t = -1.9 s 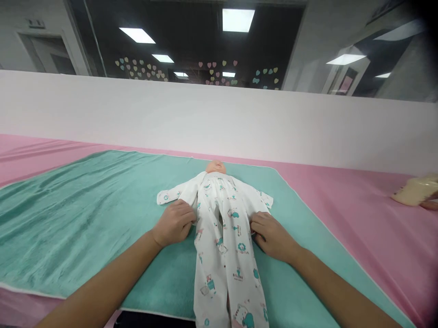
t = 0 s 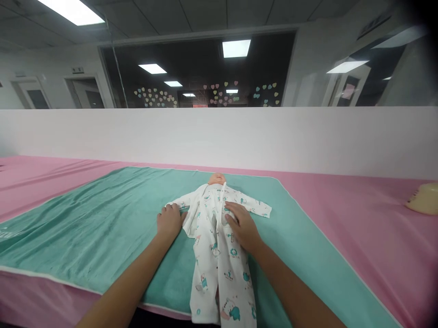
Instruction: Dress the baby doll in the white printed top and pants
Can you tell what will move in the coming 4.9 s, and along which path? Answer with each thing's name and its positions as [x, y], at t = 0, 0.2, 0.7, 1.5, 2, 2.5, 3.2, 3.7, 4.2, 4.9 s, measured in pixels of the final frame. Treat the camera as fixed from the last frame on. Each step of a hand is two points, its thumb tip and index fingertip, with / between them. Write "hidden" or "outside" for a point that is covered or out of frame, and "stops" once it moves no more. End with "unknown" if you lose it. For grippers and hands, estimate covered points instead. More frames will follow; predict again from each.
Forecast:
left hand: [184, 212]/[175, 210] [185, 210]/[179, 214] [191, 196]/[190, 202] [214, 183]/[215, 187] [215, 184]/[216, 187] [220, 180]/[219, 184] [219, 183]/[217, 184] [220, 181]/[218, 185] [219, 185]/[217, 184] [217, 186]/[215, 182]
right hand: [228, 216]/[224, 208] [219, 224]/[209, 216] [220, 221]/[213, 213] [219, 185]/[222, 187] [221, 183]/[220, 187] [223, 181]/[221, 184] [222, 182]/[221, 185] [221, 185]/[221, 185] [218, 188]/[221, 184] [217, 187]/[220, 184]

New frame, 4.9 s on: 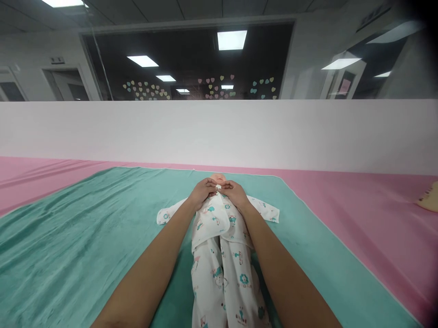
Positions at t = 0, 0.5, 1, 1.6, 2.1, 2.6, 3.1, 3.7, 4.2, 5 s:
left hand: [219, 189]/[216, 185] [219, 189]/[218, 187] [219, 189]/[217, 185] [218, 190]/[214, 185] [219, 187]/[217, 184] [219, 188]/[217, 185] [216, 188]/[220, 187] [220, 196]/[220, 198] stops
right hand: [219, 190]/[222, 186] [220, 190]/[220, 187] [219, 189]/[222, 187] [219, 189]/[221, 190] [220, 189]/[221, 191] [220, 189]/[221, 190] [222, 191]/[221, 186] [226, 200]/[221, 199] [226, 199]/[224, 199] [226, 199]/[225, 201]

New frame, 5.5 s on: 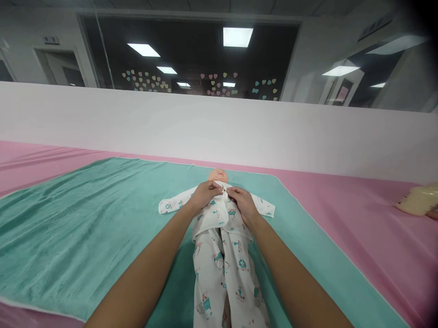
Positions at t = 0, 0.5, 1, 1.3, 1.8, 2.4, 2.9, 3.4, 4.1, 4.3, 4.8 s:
left hand: [223, 189]/[221, 192] [223, 190]/[221, 193] [222, 191]/[221, 193] [222, 191]/[222, 193] [224, 191]/[222, 195] [220, 192]/[221, 191] [220, 193]/[221, 187] [221, 192]/[224, 192] [220, 191]/[224, 191] [217, 192]/[221, 192] [218, 198]/[218, 203]
right hand: [228, 190]/[227, 193] [230, 191]/[229, 193] [229, 192]/[231, 190] [229, 195]/[230, 190] [225, 195]/[228, 191] [224, 195]/[227, 191] [225, 192]/[225, 191] [225, 194]/[225, 191] [226, 193]/[227, 192] [225, 195]/[226, 195] [223, 213]/[223, 207]

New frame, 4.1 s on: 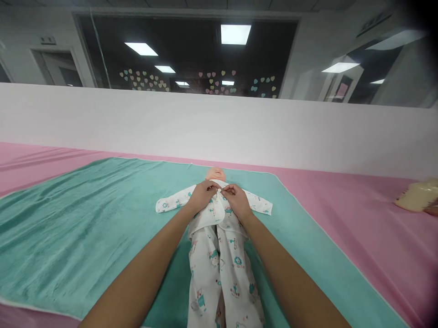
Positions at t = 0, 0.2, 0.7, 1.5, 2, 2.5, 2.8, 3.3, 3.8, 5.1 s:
left hand: [216, 189]/[220, 189] [214, 190]/[217, 191] [214, 197]/[214, 201] [220, 207]/[219, 204] [219, 202]/[219, 204] [219, 201]/[218, 203] [218, 200]/[218, 202] [219, 200]/[217, 202] [219, 201]/[218, 204] [212, 197]/[220, 198]
right hand: [223, 191]/[224, 191] [222, 194]/[222, 193] [220, 211]/[219, 205] [228, 203]/[226, 203] [228, 199]/[227, 205] [225, 196]/[225, 204] [225, 196]/[224, 204] [225, 198]/[223, 203] [221, 206]/[224, 202] [222, 203]/[221, 201]

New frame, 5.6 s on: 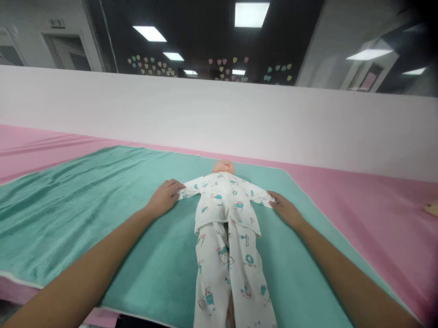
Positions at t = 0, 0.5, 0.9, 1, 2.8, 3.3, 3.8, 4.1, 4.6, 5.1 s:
white printed baby top: [225, 197] [226, 197] [233, 201] [235, 202] [234, 204] [234, 204] [234, 204] [234, 204] [234, 193] [236, 187]
white printed baby pants: [230, 270] [230, 270] [230, 270] [230, 270] [238, 279] [249, 289] [247, 280] [247, 280] [247, 280] [241, 246]
baby doll: [225, 199] [225, 199] [225, 199] [225, 199] [225, 199] [225, 199] [225, 199] [225, 199] [231, 194] [234, 189]
left hand: [180, 194]/[186, 189] [172, 197]/[172, 192] [201, 229]/[199, 222] [202, 230]/[200, 227] outside [235, 322]/[248, 305] outside/[255, 320] [200, 253]/[203, 244] [221, 184]/[223, 188] [216, 178]/[215, 178]
right hand: [270, 201]/[267, 194] [286, 204]/[282, 201] [253, 233]/[257, 227] [253, 231]/[257, 229] outside outside unknown

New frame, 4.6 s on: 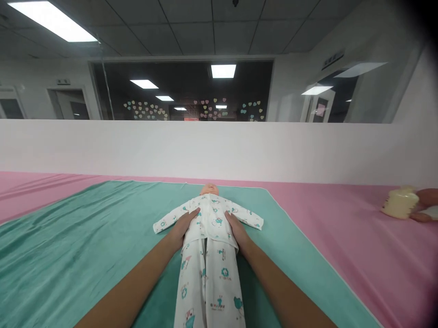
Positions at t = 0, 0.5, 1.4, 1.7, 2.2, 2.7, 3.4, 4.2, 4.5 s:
white printed baby pants: [209, 280] [209, 264] [208, 238] stops
left hand: [198, 210]/[202, 213] [195, 205]/[196, 205] [165, 205]/[161, 201] [162, 203]/[157, 200] [173, 213]/[176, 209] [170, 213]/[176, 206] [176, 210]/[177, 207] [173, 212]/[175, 209] [171, 207]/[173, 208]
right hand: [226, 211]/[221, 210] [230, 206]/[230, 208] [263, 209]/[265, 214] [270, 209]/[272, 213] [248, 211]/[248, 211] [249, 213]/[250, 212] [246, 212]/[248, 210] [256, 214]/[257, 208] [257, 211]/[257, 208]

